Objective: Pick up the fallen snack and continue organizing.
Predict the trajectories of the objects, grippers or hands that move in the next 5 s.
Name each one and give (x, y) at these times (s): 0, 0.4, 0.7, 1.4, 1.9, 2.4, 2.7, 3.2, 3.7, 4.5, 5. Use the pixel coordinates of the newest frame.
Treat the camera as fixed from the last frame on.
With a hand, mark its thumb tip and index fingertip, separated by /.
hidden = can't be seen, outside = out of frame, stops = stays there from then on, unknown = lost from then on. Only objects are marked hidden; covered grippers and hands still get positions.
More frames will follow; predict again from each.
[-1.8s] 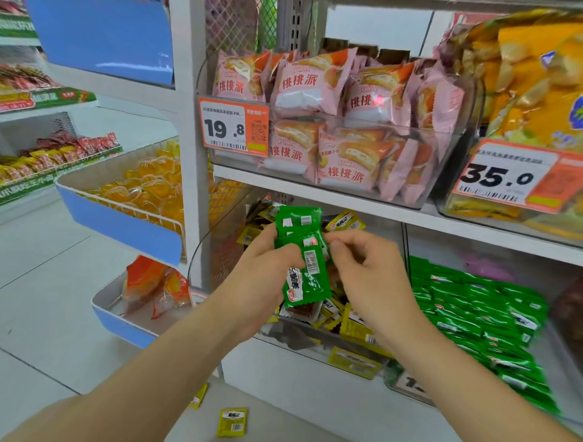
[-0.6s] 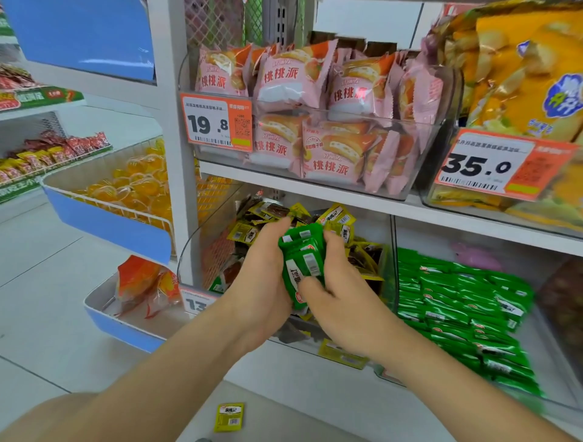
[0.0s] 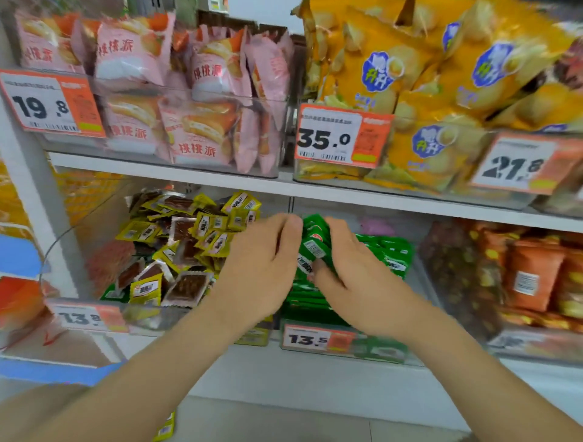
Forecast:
stack of green snack packets: (314, 246) (405, 272) (395, 268) (396, 268) (406, 285) hidden hidden hidden hidden hidden hidden
small yellow snack packet: (165, 426) (165, 426) (165, 426) (165, 426) (165, 426) (165, 426) (165, 426) outside (183, 416) (203, 254) hidden
small yellow snack packet: (110, 410) (110, 410) (110, 410) (110, 410) (110, 410) (110, 410) (110, 410) (118, 431) (151, 423) hidden hidden
left hand: (295, 219)/(300, 240) (383, 308)/(368, 293) (386, 312)/(371, 310) (380, 302)/(366, 304) (268, 338)/(261, 338) (80, 419)/(89, 414) outside/(101, 423) outside/(122, 435) (141, 420)/(134, 427) (85, 266)/(89, 278) (133, 262)/(141, 241)
right hand: (313, 260)/(309, 229) (411, 289)/(421, 265) (405, 287)/(406, 265) (408, 289)/(412, 279) (283, 295)/(281, 306) (177, 432)/(174, 424) (160, 428)/(160, 427) outside (179, 422)/(173, 401) (192, 261)/(171, 237) (169, 255)/(163, 226)

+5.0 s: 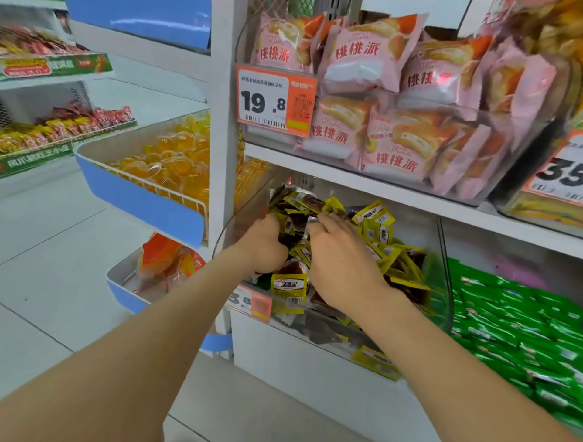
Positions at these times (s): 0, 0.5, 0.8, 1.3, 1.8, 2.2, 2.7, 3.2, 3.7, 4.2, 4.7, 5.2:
left hand: (280, 255)/(282, 235) (272, 264)/(269, 267) (264, 273)/(260, 281) (271, 272)/(261, 276) (283, 241)/(261, 214) (299, 258)/(290, 232) (313, 270)/(303, 251) (305, 283)/(299, 245) (272, 268)/(296, 264) (284, 257)/(295, 231) (299, 280)/(311, 257) (305, 264)/(293, 235)
right hand: (317, 258)/(313, 227) (257, 249)/(282, 185) (257, 246)/(285, 183) (277, 245)/(279, 208) (284, 242)/(272, 201) (321, 246)/(319, 211) (333, 280)/(337, 245) (359, 297)/(359, 279) (347, 252)/(338, 239) (355, 235)/(354, 232) (323, 284)/(314, 255) (319, 242)/(319, 237)

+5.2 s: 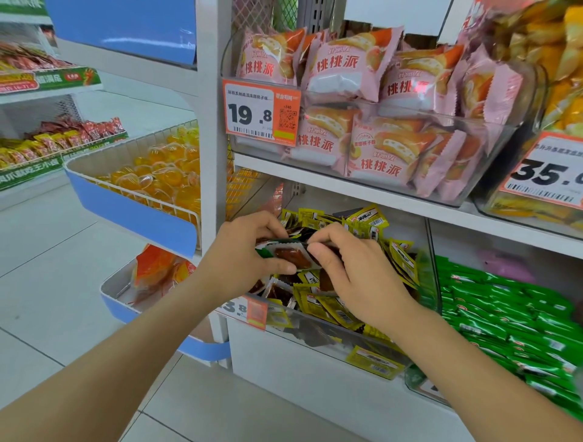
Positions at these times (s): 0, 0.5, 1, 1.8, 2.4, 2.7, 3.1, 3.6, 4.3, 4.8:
stack of green snack packets: (278, 251) (282, 251) (289, 244) (299, 259) (292, 263) (279, 247) (280, 244) (309, 238) (265, 249) (266, 247)
yellow snack packet with clear back: hidden hidden hidden hidden hidden hidden hidden hidden (331, 276) (328, 236)
left hand: (297, 269)/(285, 241) (273, 250)/(275, 239) (286, 250)/(300, 227) (295, 264)/(293, 247) (291, 266)/(290, 251) (277, 252)/(276, 229) (269, 230)/(287, 226) (280, 228)/(306, 220) (266, 247)/(265, 228) (263, 246)/(262, 235)
right hand: (310, 247)/(309, 242) (329, 249)/(328, 227) (338, 240)/(341, 227) (340, 270)/(315, 248) (308, 286)/(299, 250) (319, 268)/(312, 240) (290, 276)/(279, 258) (321, 244)/(315, 227) (323, 290)/(337, 254) (333, 248)/(334, 241)

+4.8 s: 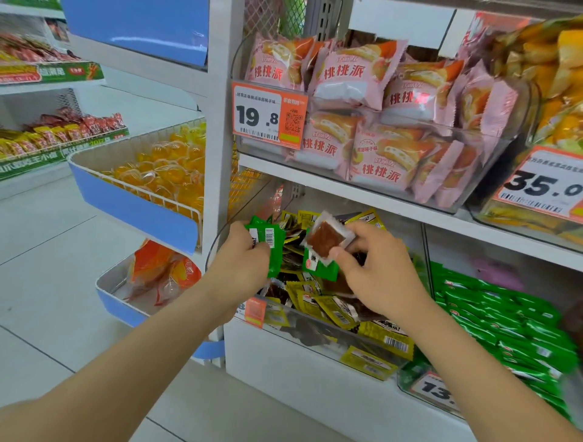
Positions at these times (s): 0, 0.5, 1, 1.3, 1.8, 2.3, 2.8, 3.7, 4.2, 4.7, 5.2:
stack of green snack packets: (266, 246) (302, 262) (276, 244) (258, 240) (255, 232) (334, 237) outside (565, 360) outside outside hidden
left hand: (264, 245)/(263, 235) (298, 242)/(310, 241) (256, 236)/(261, 226) (238, 234)/(242, 222) (255, 223)/(255, 198) (317, 226)/(350, 233) (559, 319)/(526, 302) (563, 426)/(520, 378) (579, 422)/(530, 379) (294, 271)/(272, 261) (271, 278)/(250, 293)
right hand: (332, 249)/(333, 243) (326, 244)/(328, 230) (362, 261)/(343, 250) (322, 258)/(307, 247) (263, 261)/(276, 202) (329, 276)/(339, 213) (548, 337)/(555, 299) (560, 390)/(553, 347) (581, 369)/(582, 349) (372, 277)/(351, 268) (248, 264)/(270, 230)

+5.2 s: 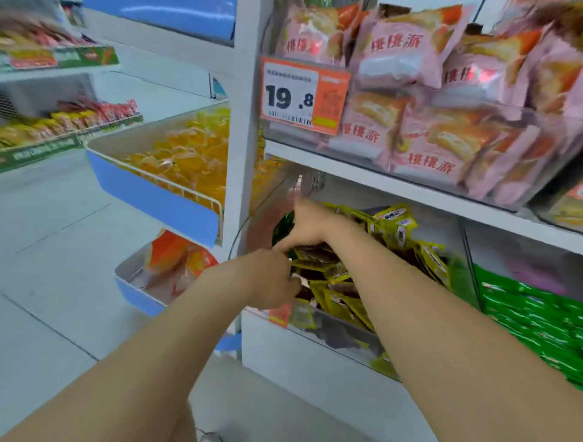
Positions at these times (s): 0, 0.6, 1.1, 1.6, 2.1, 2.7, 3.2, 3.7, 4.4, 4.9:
small bunch of green snack packets: (284, 228) (278, 236) (297, 228) (320, 218) (371, 259) (380, 270) (351, 242) (284, 216) (364, 231) outside
left hand: (297, 276)/(274, 290) (285, 272)/(268, 280) (269, 260)/(267, 240) (287, 251)/(291, 238) (294, 264)/(294, 260) (289, 253)/(291, 248) (343, 238)/(355, 240) (276, 221)/(270, 208) (347, 223)/(372, 220) (555, 309)/(527, 313)
right hand: (271, 259)/(293, 222) (272, 253)/(286, 229) (287, 240)/(297, 233) (314, 223)/(316, 215) (369, 264)/(353, 244) (388, 272)/(358, 259) (350, 243)/(367, 223) (315, 279)/(304, 269) (381, 241)/(391, 217) outside

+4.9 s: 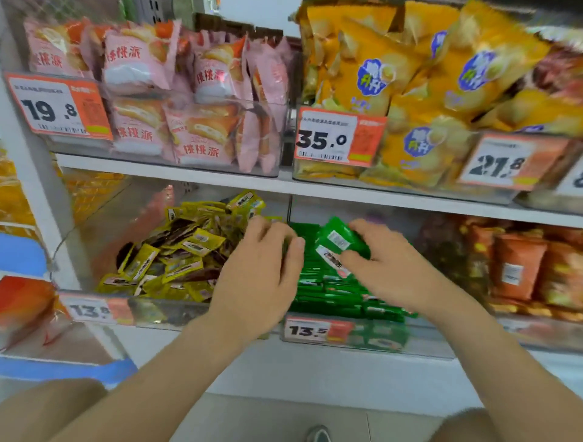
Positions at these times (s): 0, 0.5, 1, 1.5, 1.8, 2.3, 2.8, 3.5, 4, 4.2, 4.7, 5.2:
small bunch of green snack packets: (339, 247) (411, 300) (409, 299) hidden hidden hidden hidden hidden hidden hidden hidden hidden
green snack packet: hidden hidden hidden hidden hidden hidden hidden (108, 263) (133, 237) (159, 253) (166, 243) (133, 248)
left hand: (298, 240)/(294, 249) (374, 301)/(362, 311) (373, 300)/(360, 313) (300, 267)/(294, 271) (130, 278)/(121, 280) (82, 303)/(91, 302) (64, 265)/(64, 237) (53, 263)/(68, 233) (142, 238)/(139, 232) (157, 257)/(154, 244) (162, 261)/(170, 251) (137, 250)/(139, 244)
right hand: (341, 255)/(341, 254) (430, 306)/(424, 296) (417, 311)/(417, 276) (327, 265)/(312, 264) (209, 273)/(196, 268) (143, 296)/(127, 254) (150, 298)/(97, 281) (117, 246)/(124, 240) (158, 228)/(155, 216) (203, 245)/(180, 218) (183, 247)/(190, 215) (161, 258)/(184, 233)

